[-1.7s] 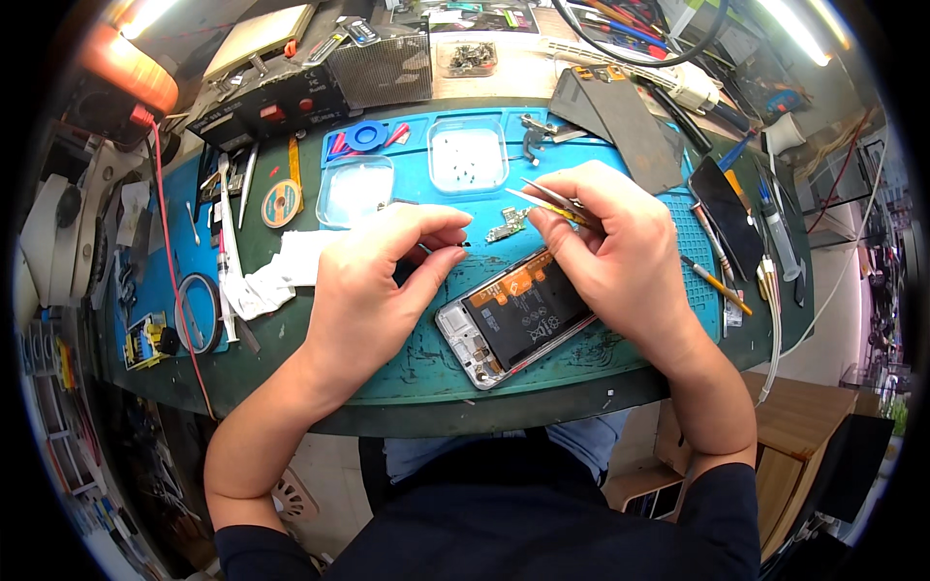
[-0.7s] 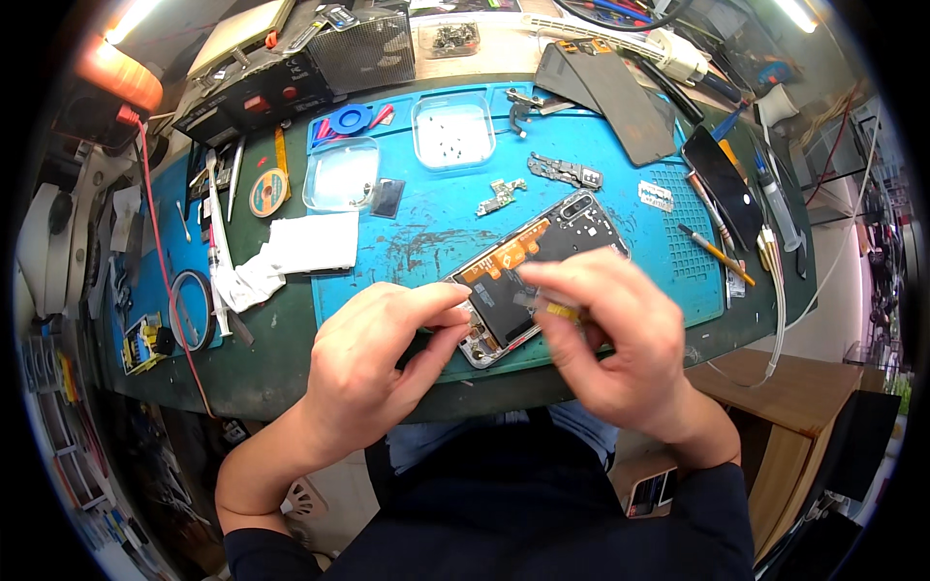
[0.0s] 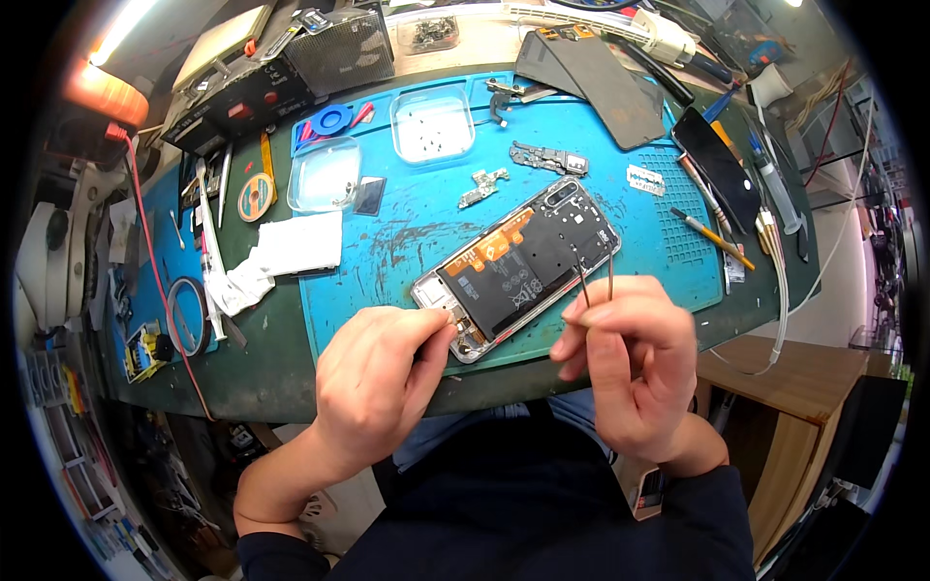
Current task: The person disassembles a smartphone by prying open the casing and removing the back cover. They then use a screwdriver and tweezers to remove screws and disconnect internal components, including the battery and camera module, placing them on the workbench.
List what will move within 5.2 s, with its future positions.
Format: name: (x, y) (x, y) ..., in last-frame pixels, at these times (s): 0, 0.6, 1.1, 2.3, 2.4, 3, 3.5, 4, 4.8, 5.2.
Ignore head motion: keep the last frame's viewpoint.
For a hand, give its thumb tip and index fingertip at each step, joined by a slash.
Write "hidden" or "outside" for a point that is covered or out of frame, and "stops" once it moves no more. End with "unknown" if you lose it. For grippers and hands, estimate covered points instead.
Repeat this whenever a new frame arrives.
metal tweezers with yellow band: (597, 288) (545, 408) (526, 419) (521, 424) (522, 424) (535, 413) (543, 413) (549, 415) stops
left hand: (434, 327)/(437, 317) (441, 340)/(436, 327) (452, 342)/(440, 324) (443, 348)/(433, 325) (438, 352)/(429, 327) (466, 383)/(455, 345) unknown
right hand: (589, 329)/(565, 303) (499, 400)/(503, 373) (492, 405)/(494, 378) (494, 402)/(497, 374) (493, 402)/(496, 374) (497, 396)/(502, 371) stops

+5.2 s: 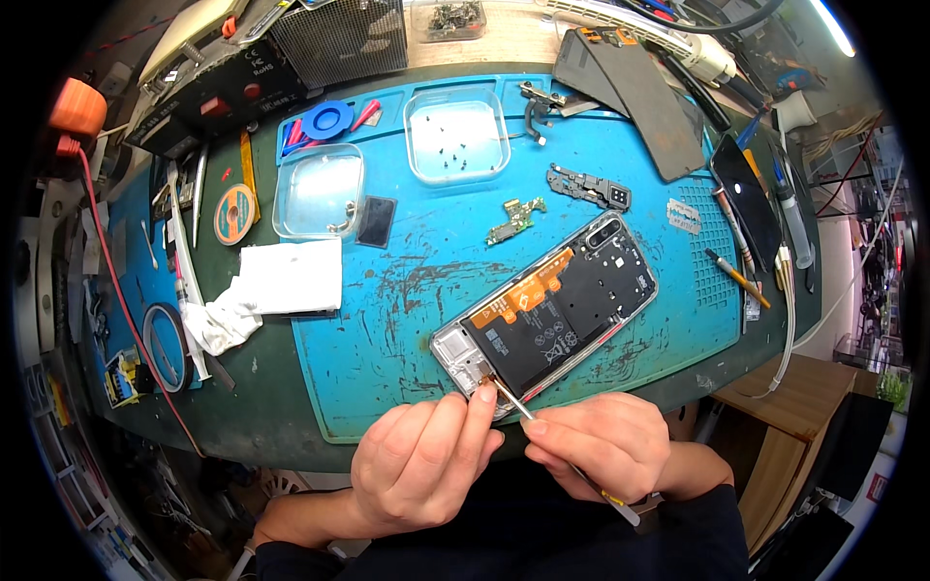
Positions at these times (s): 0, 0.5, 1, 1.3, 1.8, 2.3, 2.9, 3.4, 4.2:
metal tweezers with yellow band: (565, 456) (566, 453) (605, 440) (652, 375) (659, 388) (654, 323) (654, 323) (672, 309) (587, 429)
left hand: (494, 428)/(484, 389) (488, 425)/(485, 388) (466, 413)/(481, 392) (464, 411)/(480, 387) (466, 401)/(472, 382) (469, 397)/(441, 301) (436, 393)/(439, 318) (421, 401)/(430, 383) (430, 424)/(455, 390)
right hand: (524, 440)/(532, 424) (527, 437)/(533, 423) (555, 443)/(571, 424) (614, 389)/(643, 348) (632, 388)/(651, 371) (728, 302)/(732, 280) (740, 299)/(749, 293) (666, 329)/(673, 297) (525, 416)/(510, 403)

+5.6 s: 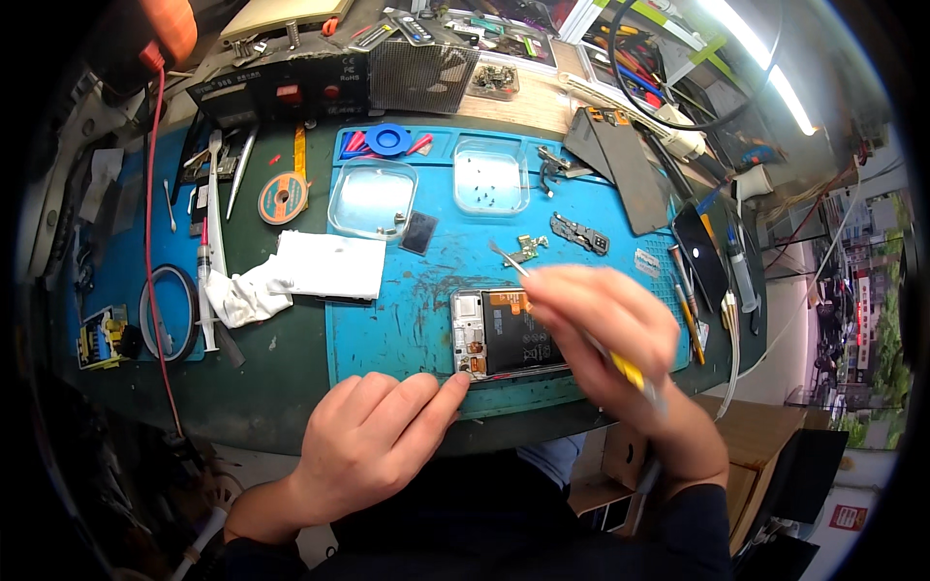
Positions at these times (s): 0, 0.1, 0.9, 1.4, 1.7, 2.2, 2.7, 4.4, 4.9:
opened smartphone: (520, 334) (520, 334) (540, 328) (597, 256) (572, 229) (588, 197) (603, 206) (625, 332) (560, 267)
metal tweezers with yellow band: (584, 333) (560, 291) hidden hidden hidden hidden hidden hidden (694, 311)
small grey phone part: (494, 247) (468, 239) (471, 238) hidden hidden hidden hidden hidden hidden
left hand: (433, 411)/(455, 381) (436, 408)/(455, 381) (463, 383)/(500, 277) (601, 326)/(558, 89) (575, 295)/(542, 85) (561, 335)/(591, 156) (549, 287)/(527, 148) (550, 254)/(534, 240) (582, 324)/(529, 125)
right hand: (530, 313)/(527, 283) (513, 282)/(510, 259) (642, 341)/(643, 294) (618, 355)/(575, 211) (585, 320)/(554, 185) (622, 285)/(579, 146) (627, 294)/(588, 153) (547, 370)/(590, 250) (552, 368)/(560, 210)

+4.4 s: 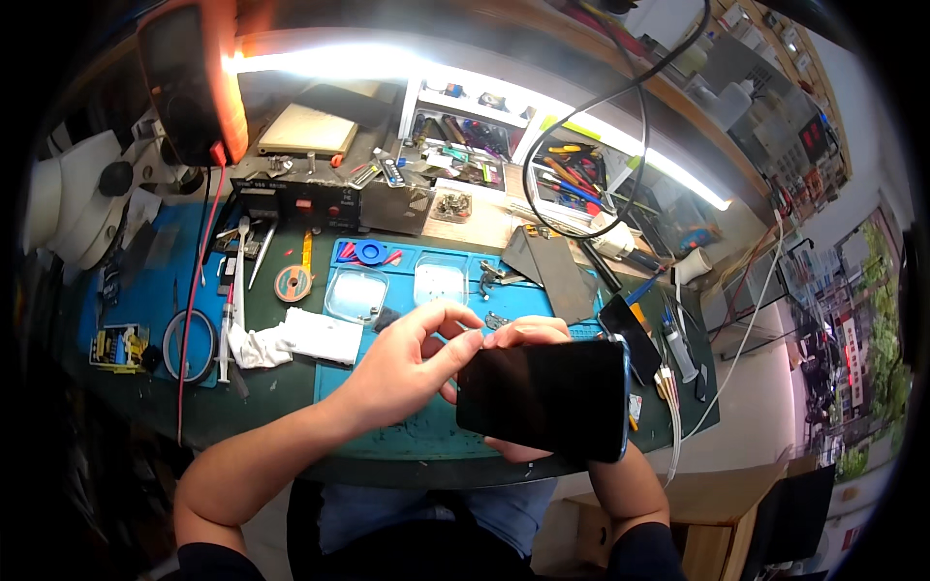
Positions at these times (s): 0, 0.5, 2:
opened smartphone: (543, 398) (485, 346) (515, 355)
left hand: (477, 337)/(471, 330) (488, 380)/(460, 248) (411, 376)/(452, 288)
right hand: (481, 428)/(498, 332) (481, 423)/(480, 306) (545, 410)/(508, 332)

